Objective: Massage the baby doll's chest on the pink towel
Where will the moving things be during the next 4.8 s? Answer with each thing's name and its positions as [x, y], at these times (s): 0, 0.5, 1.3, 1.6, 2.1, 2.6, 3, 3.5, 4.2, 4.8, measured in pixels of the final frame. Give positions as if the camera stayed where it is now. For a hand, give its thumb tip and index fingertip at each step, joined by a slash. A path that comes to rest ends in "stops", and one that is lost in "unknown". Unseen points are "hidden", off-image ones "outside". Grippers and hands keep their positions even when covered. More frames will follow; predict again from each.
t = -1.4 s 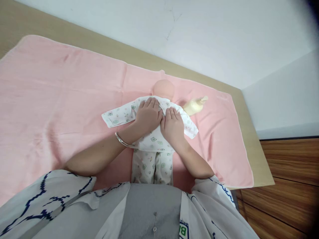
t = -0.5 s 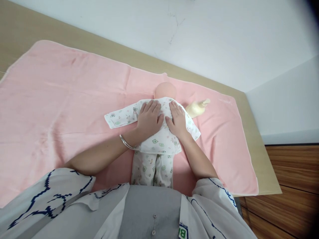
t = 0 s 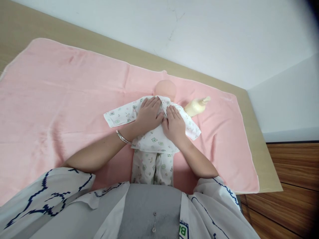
right hand: [164, 118]/[166, 107] [164, 121]/[166, 111] [164, 117]/[164, 107] [168, 110]/[168, 102] [166, 112]/[167, 102] [166, 112]/[168, 101] [167, 115]/[168, 105] [168, 119]/[169, 106] [163, 122]/[161, 109] [162, 123]/[162, 109]

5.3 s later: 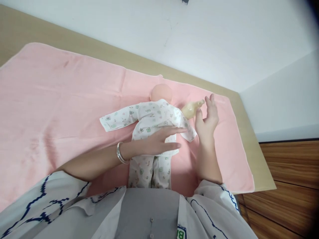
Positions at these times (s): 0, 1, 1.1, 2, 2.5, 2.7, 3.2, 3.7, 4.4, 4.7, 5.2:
left hand: [182, 143]/[189, 132] [169, 112]/[185, 116] [165, 111]/[184, 118] [141, 96]/[173, 100] [158, 110]/[173, 111] [150, 103]/[165, 104] [157, 116]/[170, 110] [157, 108]/[173, 111] [155, 111]/[157, 105] stops
right hand: [200, 110]/[206, 96] [186, 115]/[187, 103] [177, 120]/[177, 105] [149, 142]/[155, 114] [156, 142]/[157, 119] [136, 162]/[144, 131] [146, 148]/[143, 125] [164, 127]/[160, 109] [161, 117]/[166, 107] [158, 116]/[157, 107] [157, 118]/[155, 107]

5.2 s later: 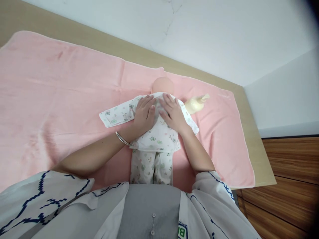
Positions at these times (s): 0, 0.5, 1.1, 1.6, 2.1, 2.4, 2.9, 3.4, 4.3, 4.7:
left hand: [154, 106]/[158, 99] [154, 106]/[156, 99] [157, 109]/[157, 100] [159, 110]/[157, 100] [158, 107]/[156, 98] [160, 114]/[158, 105] [158, 111]/[155, 103] [158, 109]/[157, 98] [162, 116]/[161, 104] unknown
right hand: [158, 114]/[156, 102] [161, 111]/[162, 100] [162, 109]/[168, 98] [163, 114]/[167, 105] [162, 117]/[166, 108] [165, 108]/[170, 99] [164, 112]/[166, 103] [161, 119]/[161, 108] [165, 111]/[168, 99] [160, 119]/[161, 106]

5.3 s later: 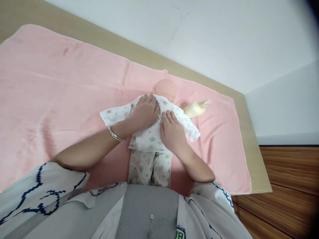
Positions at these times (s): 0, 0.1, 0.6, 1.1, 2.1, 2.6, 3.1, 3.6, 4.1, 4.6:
left hand: [157, 107]/[155, 98] [159, 110]/[156, 100] [158, 108]/[155, 102] [160, 110]/[159, 100] [159, 111]/[158, 101] [160, 109]/[159, 104] [162, 116]/[158, 107] [161, 114]/[158, 105] [160, 106]/[159, 101] [156, 106]/[159, 99]
right hand: [162, 123]/[163, 112] [164, 118]/[165, 109] [162, 124]/[164, 112] [169, 110]/[170, 102] [165, 118]/[166, 111] [165, 118]/[168, 111] [166, 110]/[171, 102] [168, 112]/[167, 106] [164, 120]/[166, 111] [164, 114]/[166, 102]

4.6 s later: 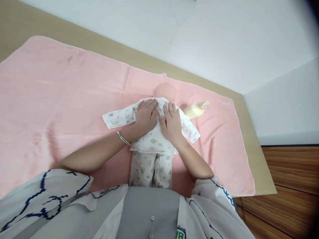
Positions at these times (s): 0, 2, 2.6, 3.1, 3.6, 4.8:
left hand: [156, 109]/[159, 102] [149, 146]/[140, 148] [146, 152]/[138, 154] [161, 136]/[165, 123] [156, 136]/[158, 105] [186, 94]/[199, 103]
right hand: [164, 116]/[165, 104] [170, 145]/[182, 148] [169, 148]/[181, 149] [172, 126]/[174, 126] [170, 131]/[173, 107] [203, 111]/[202, 102]

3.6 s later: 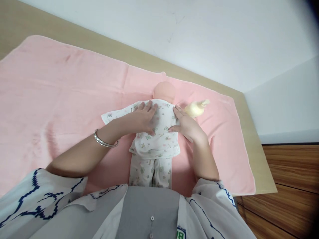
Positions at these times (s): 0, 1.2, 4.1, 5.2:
left hand: [155, 136]/[156, 104] [185, 93]/[198, 102] [158, 122]/[169, 103] [154, 112]/[155, 103]
right hand: [169, 131]/[172, 106] [203, 110]/[201, 100] [147, 149]/[168, 115] [159, 118]/[163, 106]

